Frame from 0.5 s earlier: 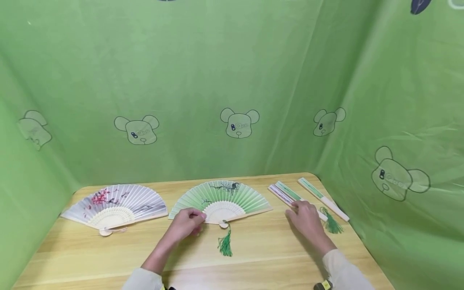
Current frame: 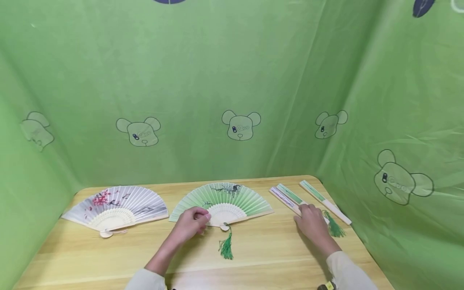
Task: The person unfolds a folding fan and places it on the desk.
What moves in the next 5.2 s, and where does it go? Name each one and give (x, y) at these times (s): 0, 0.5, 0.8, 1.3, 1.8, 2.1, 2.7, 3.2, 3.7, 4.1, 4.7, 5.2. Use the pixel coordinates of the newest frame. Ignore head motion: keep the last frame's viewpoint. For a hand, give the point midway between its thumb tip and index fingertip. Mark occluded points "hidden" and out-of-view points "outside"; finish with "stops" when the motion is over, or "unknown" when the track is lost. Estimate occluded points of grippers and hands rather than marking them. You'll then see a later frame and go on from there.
grey folding fan with red blossoms: (294, 207) (295, 207) (294, 207) (294, 208) (293, 208) (292, 210) (290, 211) (288, 210) (282, 210) (278, 211) (272, 213) (266, 216)
left hand: (222, 214) (224, 211) (227, 210) (234, 206) (239, 207) (241, 205) (248, 204) (256, 205) (259, 204) (261, 202) (261, 198) (257, 198)
right hand: (308, 210) (309, 211) (308, 214) (311, 216) (311, 215) (309, 216) (308, 217) (307, 215) (301, 214) (296, 215) (292, 217) (285, 221)

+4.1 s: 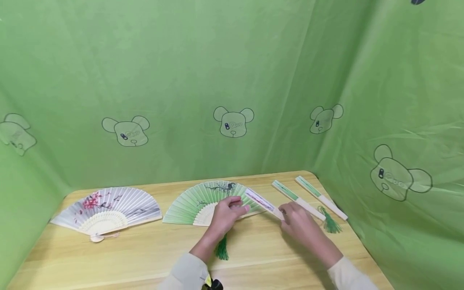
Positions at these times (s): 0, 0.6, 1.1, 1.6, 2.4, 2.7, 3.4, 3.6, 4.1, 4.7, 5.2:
grey folding fan with red blossoms: (273, 209) (267, 212) (261, 215) (251, 228) (231, 231) (223, 228) (209, 227) (207, 228) (206, 228) (206, 226) (204, 220)
left hand: (256, 201) (257, 196) (252, 197) (241, 200) (227, 210) (224, 213) (217, 222) (216, 222) (214, 221) (216, 227) (211, 224)
right hand: (292, 213) (288, 216) (281, 219) (270, 231) (250, 237) (241, 235) (226, 236) (223, 238) (222, 239) (221, 239) (221, 234)

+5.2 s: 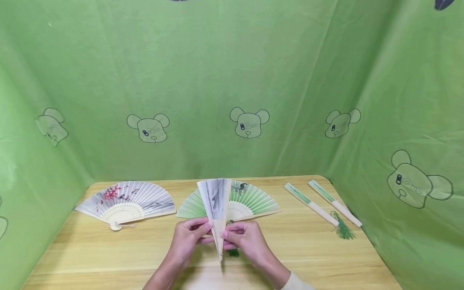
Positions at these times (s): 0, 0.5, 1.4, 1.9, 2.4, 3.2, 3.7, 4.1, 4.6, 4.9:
grey folding fan with red blossoms: (217, 216) (215, 212) (216, 209) (215, 206) (214, 204) (210, 200) (208, 197) (209, 194) stops
left hand: (224, 221) (220, 220) (214, 219) (211, 220) (207, 220) (202, 217) (199, 216) (198, 215) stops
right hand: (233, 231) (233, 228) (238, 225) (240, 224) (242, 223) (239, 221) (239, 218) (239, 215) (242, 213) (244, 212)

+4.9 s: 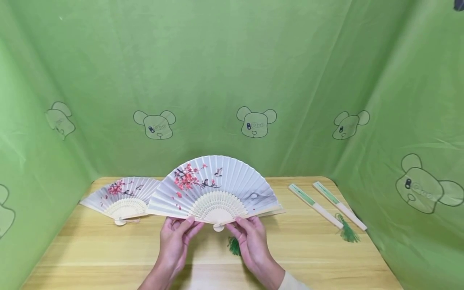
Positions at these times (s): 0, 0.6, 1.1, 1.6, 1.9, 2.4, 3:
grey folding fan with red blossoms: (216, 190) (215, 191) (214, 192) (208, 197) (202, 199) (184, 210) (167, 221)
left hand: (202, 211) (199, 212) (188, 211) (179, 217) (171, 222) (155, 234) (133, 245)
right hand: (249, 212) (254, 211) (254, 213) (250, 215) (245, 216) (231, 224) (217, 232)

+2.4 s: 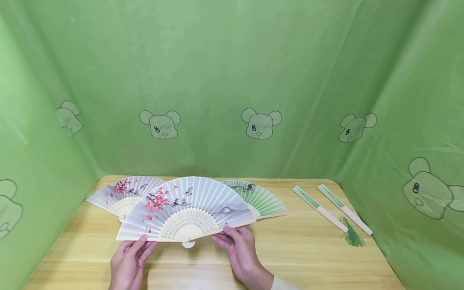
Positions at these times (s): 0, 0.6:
grey folding fan with red blossoms: (188, 209) (171, 220)
left hand: (158, 233) (137, 243)
right hand: (235, 224) (220, 232)

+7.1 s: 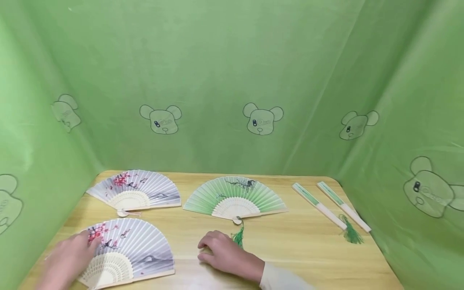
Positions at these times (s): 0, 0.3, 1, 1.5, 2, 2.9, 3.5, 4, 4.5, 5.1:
left hand: (110, 233) (131, 221) (165, 215) (180, 213) (189, 215) (203, 212) (210, 211) (218, 209) (227, 205) (237, 201)
right hand: (210, 250) (224, 244) (254, 230) (271, 223) (285, 215) (309, 207) (325, 205) (332, 205) (332, 208) (331, 212)

